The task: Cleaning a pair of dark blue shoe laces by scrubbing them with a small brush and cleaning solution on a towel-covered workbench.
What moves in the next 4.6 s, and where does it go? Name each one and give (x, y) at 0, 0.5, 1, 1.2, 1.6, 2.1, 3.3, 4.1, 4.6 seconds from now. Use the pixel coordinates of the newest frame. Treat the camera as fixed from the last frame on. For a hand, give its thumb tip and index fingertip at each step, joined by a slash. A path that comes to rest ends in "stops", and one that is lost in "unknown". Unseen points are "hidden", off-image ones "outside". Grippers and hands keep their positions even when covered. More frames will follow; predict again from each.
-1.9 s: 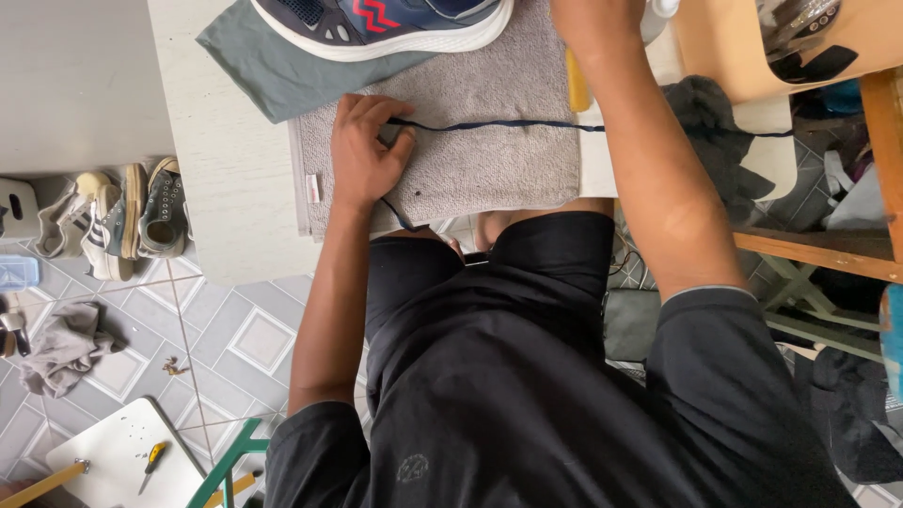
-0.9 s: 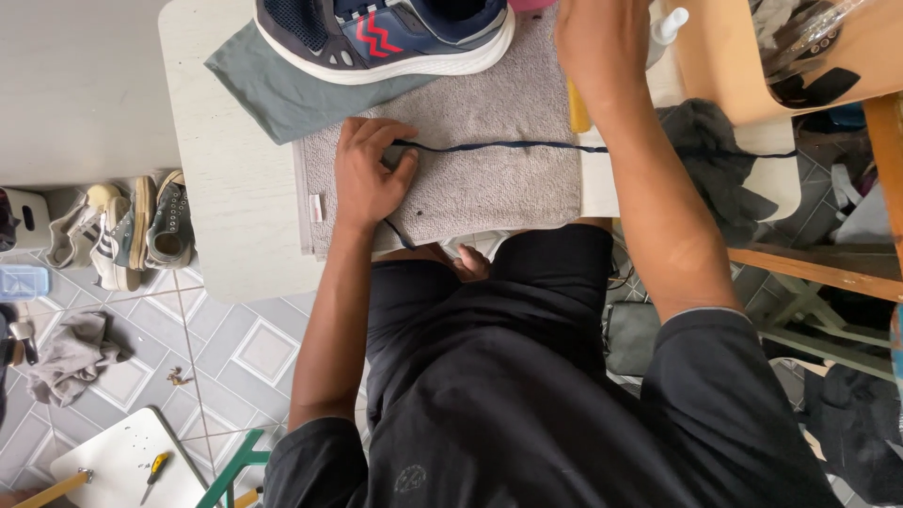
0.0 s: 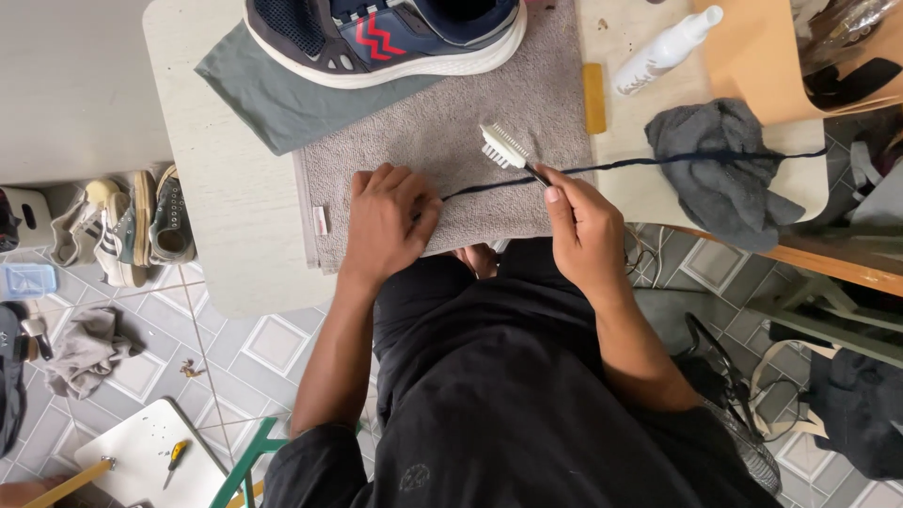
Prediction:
dark blue shoelace: (578, 169) (598, 174) (602, 180) (611, 199) stops
white brush with black handle: (519, 159) (555, 183) (540, 201) (559, 207) (533, 213) (539, 204) (534, 208) (556, 200) (551, 213)
left hand: (437, 199)/(427, 205) (413, 184)/(423, 198) (457, 174)/(460, 173) (475, 186)/(479, 174) (482, 201)/(473, 160) (490, 203)/(458, 150) (488, 200)/(454, 141) (494, 205)/(462, 143) (498, 207)/(467, 146)
right hand: (556, 186)/(538, 160) (584, 216)/(570, 186) (567, 228)/(553, 198) (586, 230)/(569, 202) (566, 230)/(550, 204) (571, 225)/(556, 194) (570, 225)/(556, 196) (572, 225)/(565, 193) (581, 226)/(572, 194)

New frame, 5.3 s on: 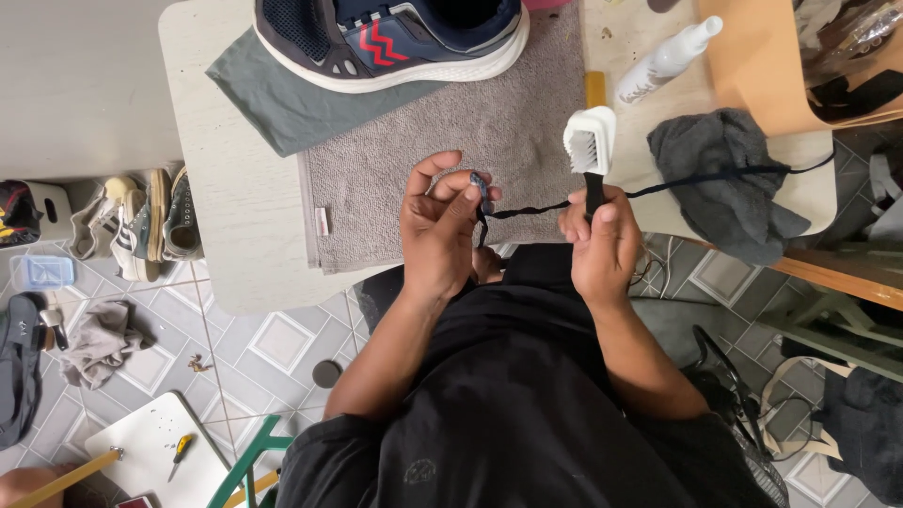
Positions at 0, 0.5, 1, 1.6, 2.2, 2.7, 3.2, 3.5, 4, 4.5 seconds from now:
dark blue shoelace: (543, 209) (498, 223) (479, 214) (508, 213) (507, 235) (507, 255) (505, 262) (499, 258) (490, 258) (501, 260)
white brush with black handle: (593, 169) (552, 166) (540, 181) (547, 173) (549, 213) (533, 221) (563, 178) (557, 185) (562, 167) (550, 185)
left hand: (474, 190)/(453, 155) (410, 108)/(390, 102) (358, 78)/(311, 65) (485, 179)/(523, 175) (413, 163)/(522, 189) (386, 162)/(492, 228) (383, 152)/(492, 221) (389, 151)/(492, 218) (386, 155)/(488, 220) (393, 173)/(492, 230)
right hand: (607, 208)/(568, 200) (489, 234)/(524, 229) (482, 238)/(513, 238) (493, 233)/(523, 243) (566, 239)/(563, 260) (557, 228)/(578, 240) (570, 210)/(583, 229) (564, 207)/(577, 228) (562, 199)/(575, 224) (564, 212)/(582, 234)

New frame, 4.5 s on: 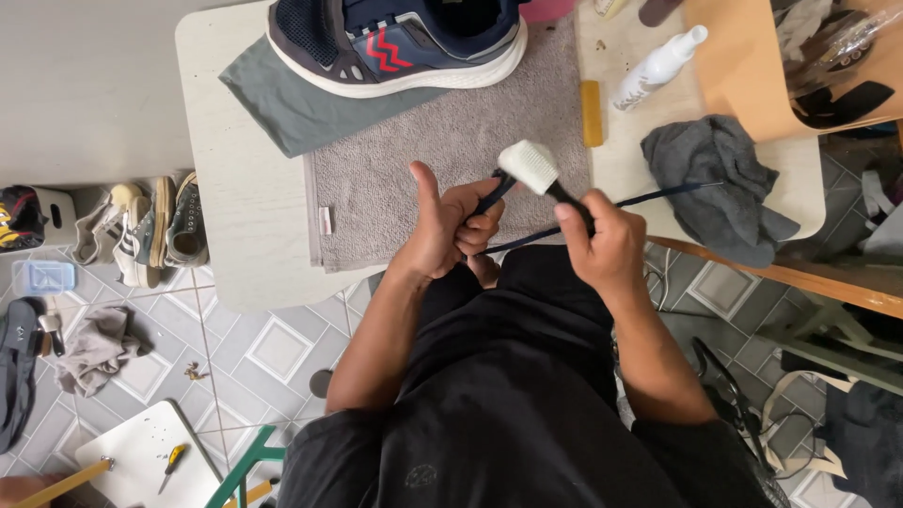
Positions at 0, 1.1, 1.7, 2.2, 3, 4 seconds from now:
dark blue shoelace: (499, 248) (479, 244) (466, 234) (465, 231) (473, 241) (476, 239)
white brush with black handle: (547, 183) outside outside (496, 198) (536, 158) (505, 178)
left hand: (398, 162)/(491, 222) (374, 167)/(489, 170) (361, 159)/(470, 157) (364, 147)/(482, 169) (360, 157)/(510, 156) (352, 168)/(496, 190)
right hand: (561, 209)/(579, 231) outside outside/(586, 3) (526, 211)/(546, 230) (550, 195)/(575, 204) (529, 206)/(553, 211)

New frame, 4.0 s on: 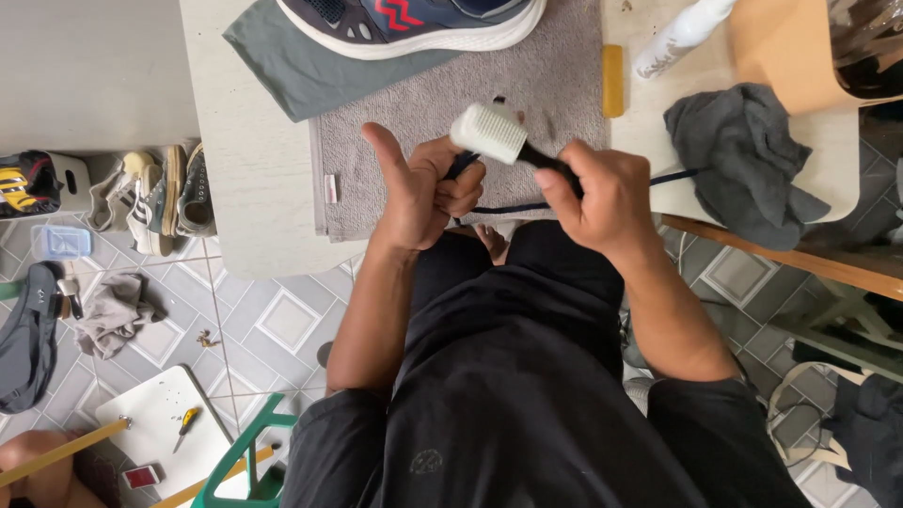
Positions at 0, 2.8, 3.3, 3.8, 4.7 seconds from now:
dark blue shoelace: (485, 210) (507, 213) (502, 213) stops
white brush with black handle: (518, 148) hidden (546, 138) (551, 145) (564, 142)
left hand: (356, 130)/(508, 159) (468, 141)/(520, 140) (415, 122)/(537, 145) (405, 127)/(534, 151) (395, 135)/(532, 149)

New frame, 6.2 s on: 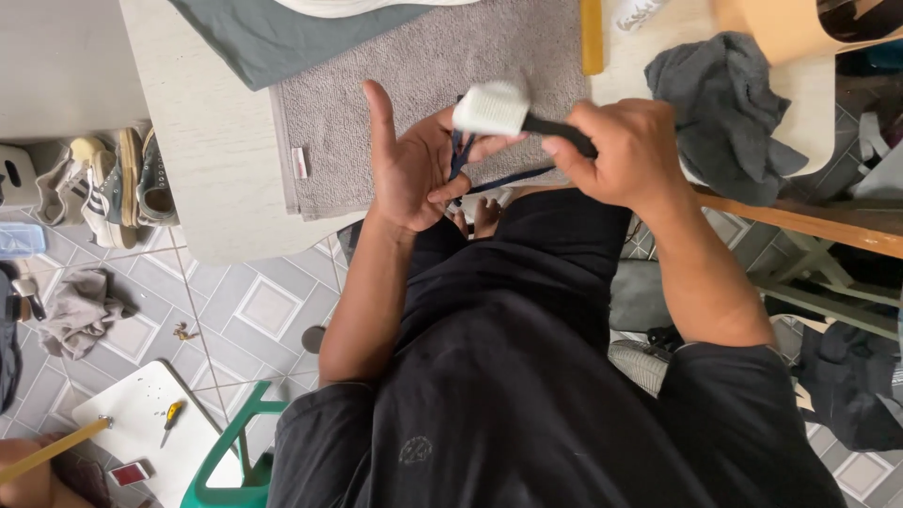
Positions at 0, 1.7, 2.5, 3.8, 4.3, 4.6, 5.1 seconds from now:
dark blue shoelace: (480, 188) (490, 170) (479, 171) (487, 171) (489, 171) (506, 166) (489, 178)
white brush with black handle: (521, 120) hidden (510, 102) (564, 100) (515, 134) outside outside
left hand: (373, 90)/(513, 108) (460, 143)/(488, 122) (483, 206)/(497, 133) (472, 132)/(498, 129) (475, 139)/(494, 159) (463, 133)/(483, 155) (453, 108)/(487, 118)
right hand: (549, 144)/(587, 146) outside (542, 102)/(581, 127) (582, 111)/(596, 146) (552, 128)/(588, 145) (625, 5)/(622, 50) outside

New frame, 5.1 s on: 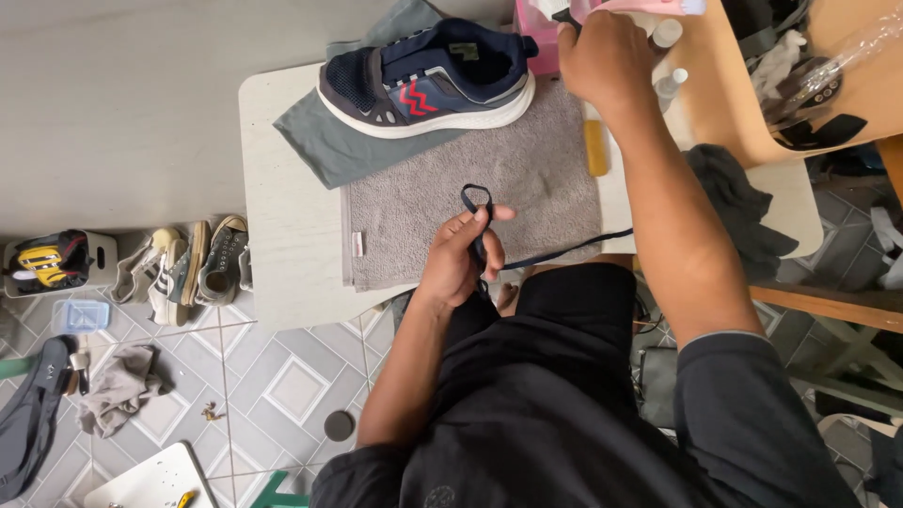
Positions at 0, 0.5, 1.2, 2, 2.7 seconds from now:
dark blue shoelace: (514, 264) (489, 265) (500, 261) stops
white brush with black handle: (562, 16) (538, 166) (532, 207) (553, 214) (555, 9)
left hand: (484, 210)/(510, 217) (453, 195)/(486, 219) (451, 210)/(511, 225) (445, 215)/(507, 237) (412, 205)/(471, 227)
right hand: (565, 22)/(591, 46) (566, 168)/(576, 204) (551, 214)/(582, 225) (570, 209)/(591, 228) outside/(551, 32)

